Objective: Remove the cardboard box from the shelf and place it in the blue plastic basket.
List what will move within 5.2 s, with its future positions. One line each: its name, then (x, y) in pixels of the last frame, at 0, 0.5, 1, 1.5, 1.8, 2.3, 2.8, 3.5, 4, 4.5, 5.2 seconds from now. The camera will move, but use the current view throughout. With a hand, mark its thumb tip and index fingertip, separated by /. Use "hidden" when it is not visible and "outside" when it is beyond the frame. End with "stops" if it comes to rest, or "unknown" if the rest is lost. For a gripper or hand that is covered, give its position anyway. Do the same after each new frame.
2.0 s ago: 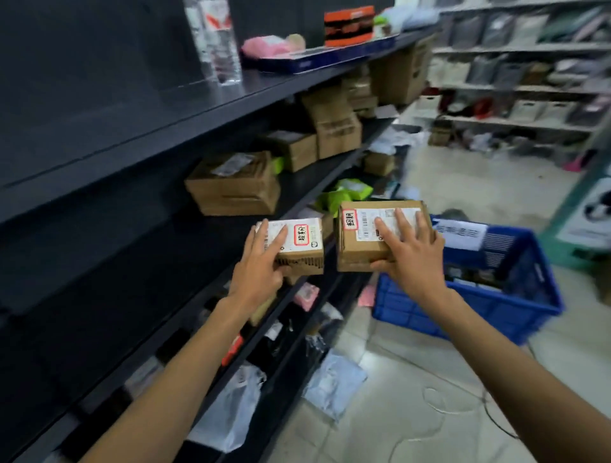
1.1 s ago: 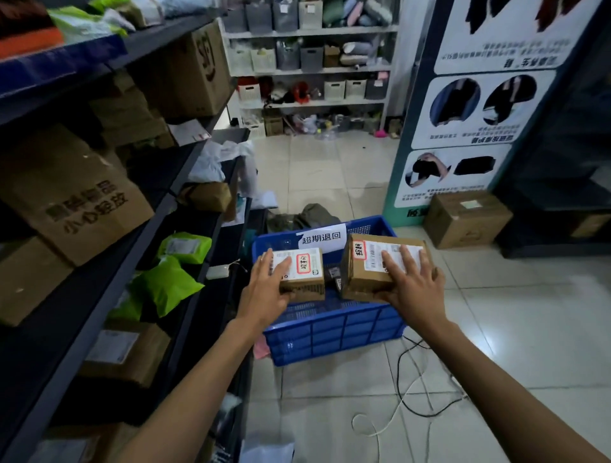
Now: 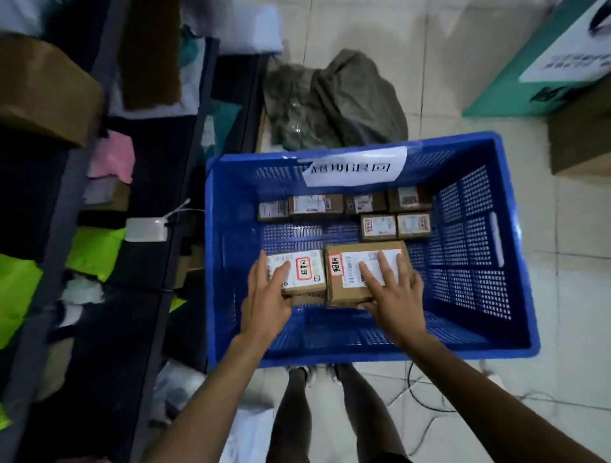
small white-topped cardboard box: (297, 273) (298, 246) (308, 226) stops
medium cardboard box with white label: (367, 272) (336, 244) (341, 229) stops
left hand: (287, 300)/(285, 264) (292, 264)/(290, 244) (302, 240)/(301, 224) (306, 242)/(301, 221) (311, 247)/(305, 217) (284, 265)/(264, 213) outside unknown
right hand: (361, 310)/(364, 267) (334, 263)/(335, 239) (347, 245)/(340, 225) (344, 251)/(337, 223) (316, 252)/(323, 220) (313, 265)/(323, 211) outside unknown

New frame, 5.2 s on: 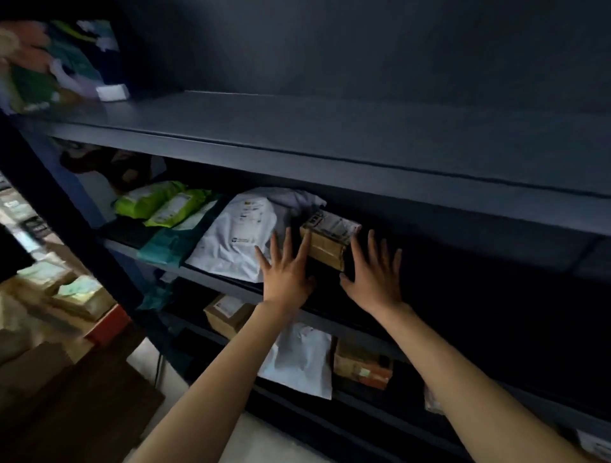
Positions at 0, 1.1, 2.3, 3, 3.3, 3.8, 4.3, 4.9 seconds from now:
small cardboard box with barcode label: (330, 239) (528, 323) outside outside outside outside hidden hidden
left hand: (316, 275)/(305, 228) (530, 362)/(508, 288) outside outside outside outside unknown
right hand: (339, 275)/(356, 232) (543, 375)/(573, 330) outside outside outside unknown

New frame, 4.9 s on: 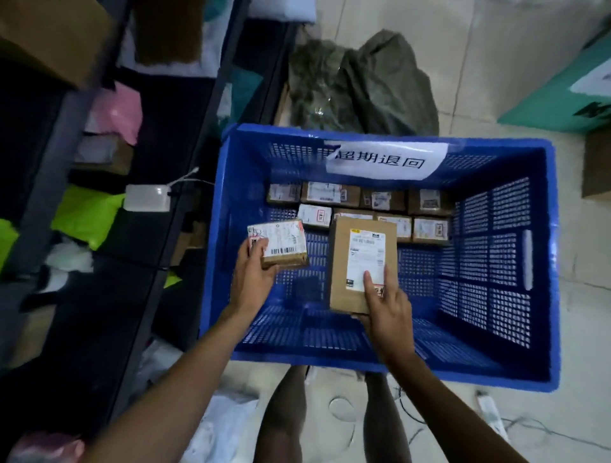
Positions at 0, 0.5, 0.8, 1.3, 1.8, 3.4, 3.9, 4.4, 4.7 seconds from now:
small cardboard box with barcode label: (278, 242) (279, 219) (280, 210) (284, 212) stops
flat cardboard box with yellow-marked label: (363, 264) (322, 250) (319, 234) (322, 232) (337, 236) (425, 265) (430, 265) (436, 267) (436, 267)
left hand: (276, 270)/(267, 243) (272, 239)/(273, 217) (273, 229)/(274, 210) (269, 234)/(275, 210) (292, 239)/(290, 211) (424, 297)/(427, 267) (427, 298)/(431, 267) (429, 286)/(431, 249) (451, 290)/(451, 238)
right hand: (356, 318)/(369, 273) (324, 282)/(324, 252) (322, 265)/(321, 238) (325, 265)/(321, 238) (338, 268)/(337, 241) unknown

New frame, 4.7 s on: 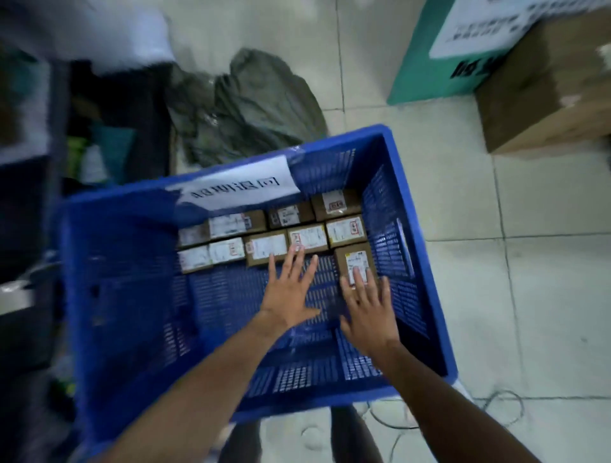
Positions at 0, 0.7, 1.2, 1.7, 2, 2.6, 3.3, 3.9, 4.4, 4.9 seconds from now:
left hand: (325, 308)/(312, 252) outside unknown
right hand: (340, 316)/(349, 274) outside unknown

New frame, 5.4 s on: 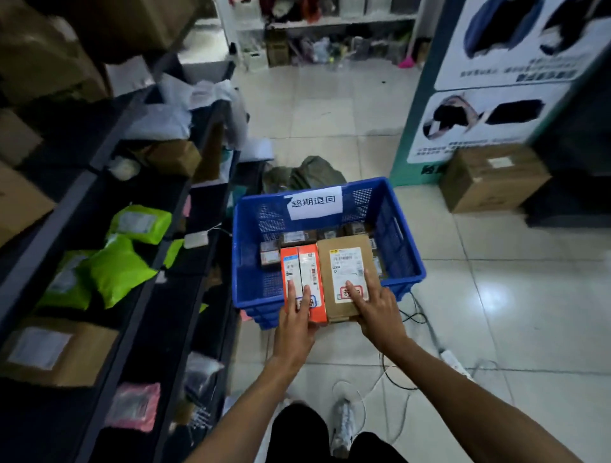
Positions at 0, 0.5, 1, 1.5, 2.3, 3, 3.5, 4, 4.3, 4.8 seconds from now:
red-orange box: (303, 283) (312, 246) (324, 246) (331, 265) (332, 277) stops
flat cardboard box with red-stamped label: (347, 276) (345, 247) (348, 246) (350, 267) stops
left hand: (320, 327)/(305, 286) (321, 276)/(313, 245) (329, 261)/(326, 244) (336, 280)/(332, 264) (335, 285)/(333, 268) (334, 234)/(326, 211) (288, 251)/(262, 232) outside outside outside
right hand: (357, 325)/(351, 285) (347, 286)/(345, 256) (351, 268)/(348, 248) (355, 284)/(350, 267) (352, 281)/(353, 269) (337, 224)/(338, 207) (287, 236)/(272, 208) outside/(162, 440) outside outside

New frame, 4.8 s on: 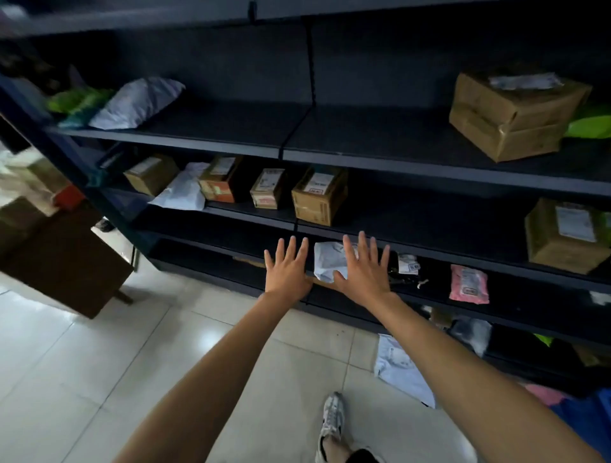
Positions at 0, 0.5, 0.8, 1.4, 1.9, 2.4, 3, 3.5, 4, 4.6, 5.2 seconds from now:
narrow cardboard box with blue-stamped label: (268, 187) (268, 187) (268, 187) (270, 200) (314, 207) (436, 301) outside outside outside outside outside
printed cardboard box with teal sticker: (320, 194) (320, 194) (320, 194) (306, 204) (351, 224) (472, 356) outside outside outside outside outside
left hand: (310, 275)/(303, 235) (258, 228)/(251, 197) (260, 201)/(257, 175) (264, 202)/(272, 189) (296, 230)/(314, 206) (395, 312)/(437, 303) (579, 410)/outside outside outside outside outside
right hand: (334, 270)/(349, 235) (297, 224)/(309, 197) (298, 203)/(316, 180) (300, 212)/(315, 190) (332, 252)/(352, 224) (423, 369)/(476, 364) outside outside outside outside outside

